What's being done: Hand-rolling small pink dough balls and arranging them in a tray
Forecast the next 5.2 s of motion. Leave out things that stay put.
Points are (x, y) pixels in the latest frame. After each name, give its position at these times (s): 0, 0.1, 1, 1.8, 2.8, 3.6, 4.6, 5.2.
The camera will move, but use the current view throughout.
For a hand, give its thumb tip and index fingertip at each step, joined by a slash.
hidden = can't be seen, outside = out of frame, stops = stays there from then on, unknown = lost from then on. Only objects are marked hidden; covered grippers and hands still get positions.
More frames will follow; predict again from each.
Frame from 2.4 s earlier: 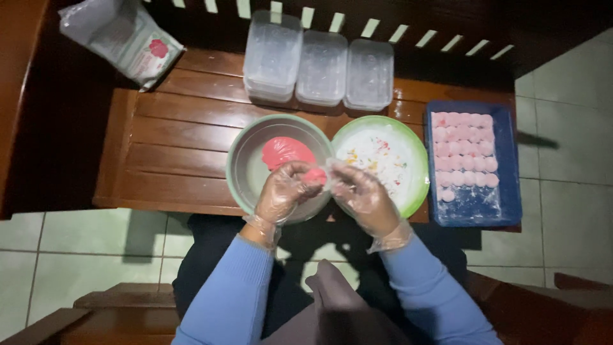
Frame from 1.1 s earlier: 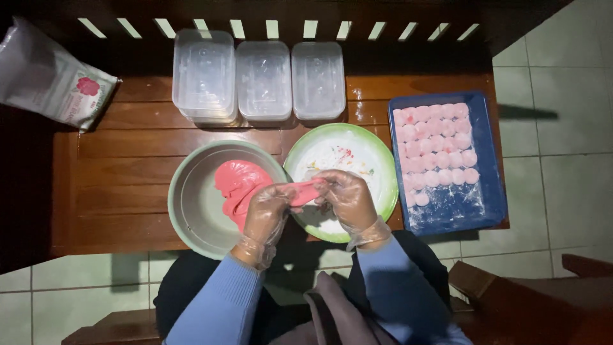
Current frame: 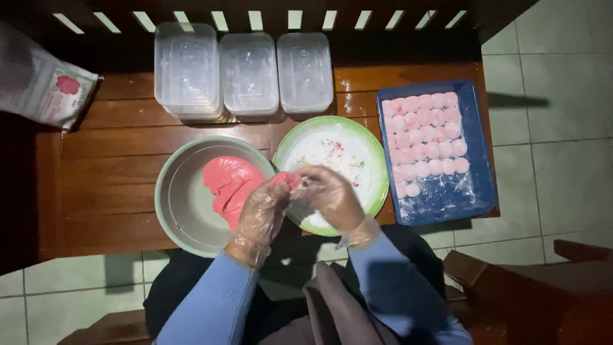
small piece of pink dough: (287, 180) (291, 185) (278, 196) (262, 194) (275, 196) (279, 194) (276, 196) (273, 201)
left hand: (289, 181)/(290, 176) (297, 181)/(297, 174) (292, 194)/(288, 178) (281, 196)/(277, 189) (265, 195)/(266, 199) (270, 203)/(272, 200) (277, 206)/(270, 182) (273, 200)/(266, 189)
right hand: (299, 195)/(304, 171) (289, 193)/(297, 181) (271, 199)/(272, 181) (265, 208)/(263, 190) (283, 186)/(277, 174) (286, 171)/(294, 179) (278, 198)/(277, 177) (273, 200)/(261, 193)

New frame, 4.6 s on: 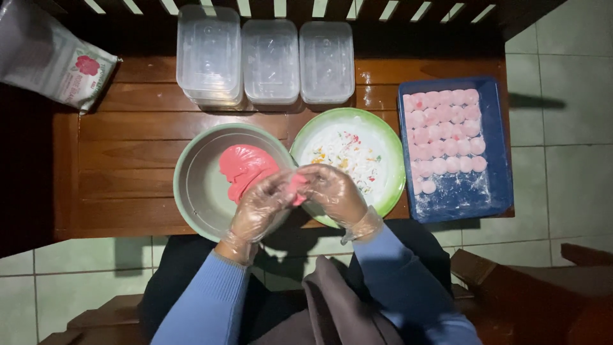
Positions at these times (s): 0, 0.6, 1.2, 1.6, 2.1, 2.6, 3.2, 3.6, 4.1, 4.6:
small piece of pink dough: (298, 187) (296, 191) (293, 186) (298, 181) (299, 172) (301, 173) (286, 175) (295, 182) (305, 178) (297, 182)
left hand: (298, 197)/(290, 173) (295, 191)/(288, 179) (296, 189)/(291, 178) (281, 183)/(281, 177) (259, 175)/(262, 182) (256, 171)/(264, 182) (288, 186)/(283, 183) (299, 192)/(294, 186) (287, 186)/(286, 189) (304, 181)/(305, 179)
right hand: (301, 189)/(301, 167) (298, 190)/(287, 183) (290, 191)/(292, 180) (314, 175)/(309, 162) (333, 162)/(344, 137) (342, 153)/(356, 141) (307, 179)/(309, 161) (296, 188)/(305, 168) (325, 161)/(329, 157) (293, 187)/(296, 181)

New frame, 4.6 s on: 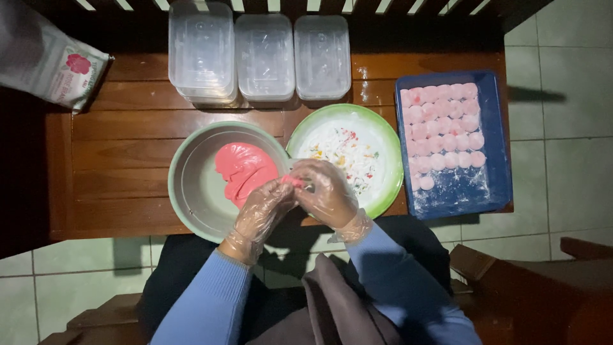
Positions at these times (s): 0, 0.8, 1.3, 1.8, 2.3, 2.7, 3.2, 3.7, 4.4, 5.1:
small piece of pink dough: (292, 180) (285, 179) (282, 180) (292, 182) (307, 176) (314, 178) (314, 170) (287, 175) (296, 177) (303, 169)
left hand: (299, 179)/(300, 177) (290, 190)/(293, 171) (292, 185)/(287, 176) (296, 193)/(292, 181) (304, 189)/(300, 177) (293, 188)/(291, 185) (277, 184)/(272, 189) (289, 182)/(285, 176) (293, 181)/(292, 181) (280, 179)/(281, 180)
right hand: (288, 185)/(291, 178) (285, 188)/(292, 177) (290, 185)/(293, 161) (282, 189)/(287, 175) (319, 163)/(317, 155) (336, 152)/(328, 165) (341, 149)/(338, 151) (297, 180)/(291, 162) (298, 177)/(307, 157) (318, 154)/(328, 149)

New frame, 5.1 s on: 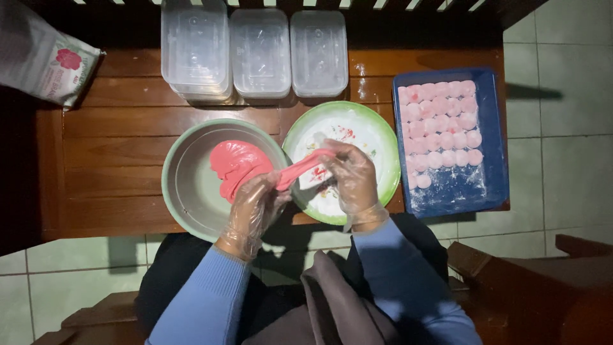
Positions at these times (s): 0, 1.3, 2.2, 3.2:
small piece of pink dough: (300, 168) (288, 177) (299, 166) (286, 171)
left hand: (277, 178)/(277, 179) (301, 185)/(293, 165) (274, 176)/(269, 173) (286, 183)/(286, 171)
right hand: (315, 153)/(325, 148) (291, 181)/(290, 168) (328, 155)/(328, 144) (288, 184)/(287, 180)

